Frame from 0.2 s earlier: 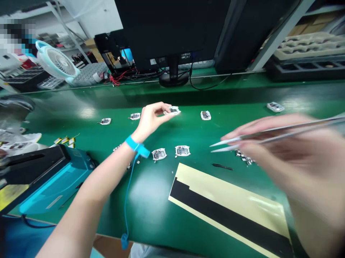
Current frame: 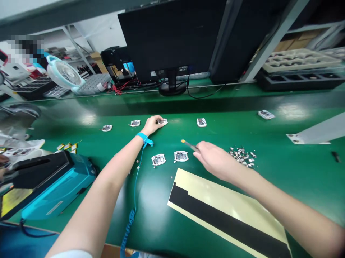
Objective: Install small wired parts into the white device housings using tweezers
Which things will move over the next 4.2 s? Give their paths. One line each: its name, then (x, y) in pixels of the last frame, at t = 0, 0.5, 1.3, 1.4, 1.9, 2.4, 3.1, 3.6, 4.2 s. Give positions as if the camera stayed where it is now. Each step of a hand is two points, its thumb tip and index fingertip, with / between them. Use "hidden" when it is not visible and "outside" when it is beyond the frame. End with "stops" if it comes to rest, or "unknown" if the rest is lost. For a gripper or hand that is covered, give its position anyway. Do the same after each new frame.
white device housing: (162, 122) (151, 125) stops
white device housing: (201, 123) (201, 123) (201, 123) (201, 123) (198, 121) (201, 153) (197, 155) (204, 154) (208, 158)
metal tweezers with white tips: (194, 148) (163, 141) (277, 157) (283, 165) stops
small wired antenna part: hidden hidden hidden (229, 148) (199, 150) (198, 161) hidden hidden hidden
left hand: (165, 122)/(164, 118) (152, 161)/(155, 150) (231, 151)/(231, 150) (231, 153)/(229, 149) (197, 151)/(199, 151) (194, 164)/(198, 165) (193, 165)/(195, 166) (198, 159)/(201, 160) (202, 160)/(204, 162)
right hand: (195, 155)/(198, 156) (166, 150)/(172, 144) (274, 147)/(274, 147) (255, 131)/(246, 129) (200, 130)/(197, 126) (219, 168)/(220, 167) (203, 158)/(202, 162) (219, 154)/(211, 152) (205, 165)/(201, 154)

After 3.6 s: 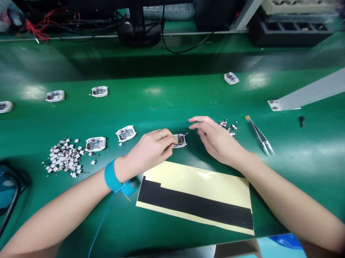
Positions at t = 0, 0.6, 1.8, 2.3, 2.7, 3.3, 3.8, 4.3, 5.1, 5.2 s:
white device housing: (179, 140) (185, 143) (186, 144) (186, 144) (186, 143) (186, 143) (184, 143) (177, 142) (171, 144) (169, 144)
thin black pry stick: hidden hidden hidden hidden hidden hidden (204, 133) (197, 140) (194, 143) (194, 144)
left hand: (172, 144)/(176, 143) (178, 144)/(181, 144) (179, 144)/(182, 144) (179, 144)/(181, 142) (179, 144)/(181, 144) (179, 143)/(181, 144) (179, 145)/(180, 144) (174, 145)/(179, 143) stops
right hand: (199, 134)/(189, 132) (181, 149)/(177, 135) (181, 149)/(178, 135) (181, 149)/(178, 136) (181, 149)/(178, 136) (182, 149)/(178, 136) (197, 136)/(191, 129) (189, 143)/(185, 141) (184, 145)/(181, 144) (183, 145)/(181, 144)

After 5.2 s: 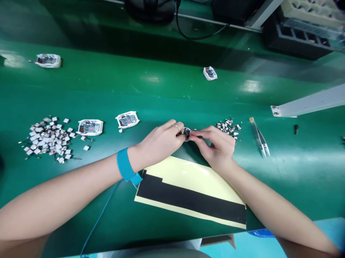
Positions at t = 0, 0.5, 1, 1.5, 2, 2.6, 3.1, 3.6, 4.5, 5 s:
white device housing: (184, 134) (187, 132) (185, 141) (191, 145) (197, 149) (199, 150) (197, 148) (206, 157) (208, 168) (217, 161)
left hand: (182, 137)/(178, 138) (181, 141)/(193, 126) (184, 147)/(200, 113) (189, 152)/(208, 120) (195, 159)/(208, 117) (203, 163)/(207, 121) (203, 163)/(208, 123) (204, 170)/(214, 126) (209, 180)/(222, 134) (210, 169)/(230, 128)
right hand: (192, 138)/(191, 136) (217, 118)/(210, 120) (188, 143)/(189, 142) (198, 142)/(194, 143) (209, 141)/(196, 138) (201, 142)/(201, 145) (203, 142)/(201, 140) (211, 155)/(206, 152) (216, 165)/(214, 170) (265, 137)/(271, 137)

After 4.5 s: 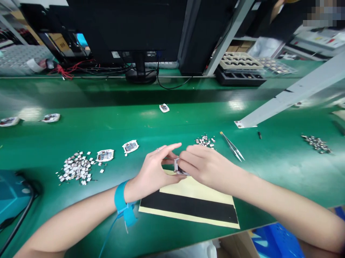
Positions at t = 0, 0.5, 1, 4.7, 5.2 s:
white device housing: (181, 167) (189, 159) (185, 165) hidden (179, 167)
metal tweezers with white tips: (232, 146) (233, 145) hidden (210, 195) (226, 173)
left hand: (185, 176)/(184, 146) (182, 167)/(184, 142) (184, 183)/(180, 145) unknown
right hand: (182, 163)/(186, 168) (234, 145)/(240, 145) unknown

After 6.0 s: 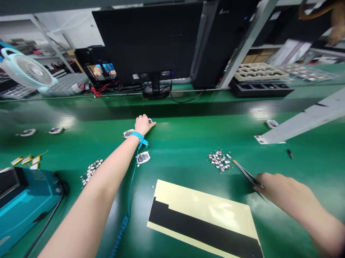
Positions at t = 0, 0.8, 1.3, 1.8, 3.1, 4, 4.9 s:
white device housing: (149, 122) (185, 164) (183, 165) (183, 165) (186, 164) stops
small wired antenna part: hidden hidden (181, 175) hidden (188, 168) hidden hidden
left hand: (154, 120)/(148, 116) (192, 161)/(195, 151) (180, 175)/(184, 173) (183, 179)/(189, 178) (183, 171)/(188, 169) stops
right hand: (258, 181)/(265, 192) (204, 157)/(202, 155) (189, 169)/(191, 169) (189, 170)/(188, 171) (191, 170)/(191, 172) (186, 172)/(184, 161) (186, 172)/(184, 161)

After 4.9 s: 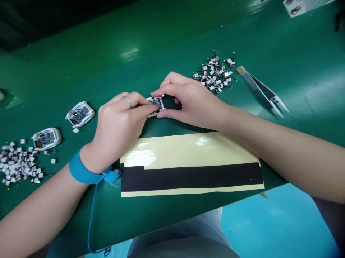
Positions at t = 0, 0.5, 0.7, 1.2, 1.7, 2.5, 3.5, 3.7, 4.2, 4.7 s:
left hand: (152, 111)/(160, 110) (153, 110)/(160, 111) (153, 111)/(159, 110) (154, 110)/(159, 109) (155, 109)/(160, 107) (146, 114)/(154, 103) (146, 113)/(155, 116) (147, 113)/(155, 117) (146, 113)/(155, 116) (149, 109)/(160, 111)
right hand: (157, 117)/(151, 99) (158, 116)/(151, 98) (158, 116)/(152, 97) (158, 116)/(152, 97) (159, 116)/(154, 98) (159, 115)/(155, 97) (161, 101)/(160, 108) (161, 98)/(161, 107) (169, 95)/(170, 102) (164, 119)/(156, 89)

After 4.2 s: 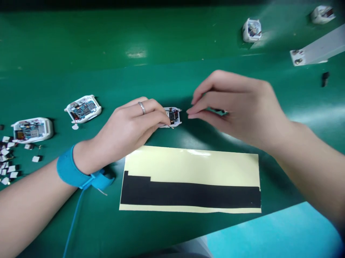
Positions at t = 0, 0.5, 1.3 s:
left hand: (165, 123)/(172, 128) (169, 120)/(179, 125) (171, 120)/(176, 118)
right hand: (194, 112)/(191, 117) (180, 132)/(177, 100) (174, 127)/(174, 112)

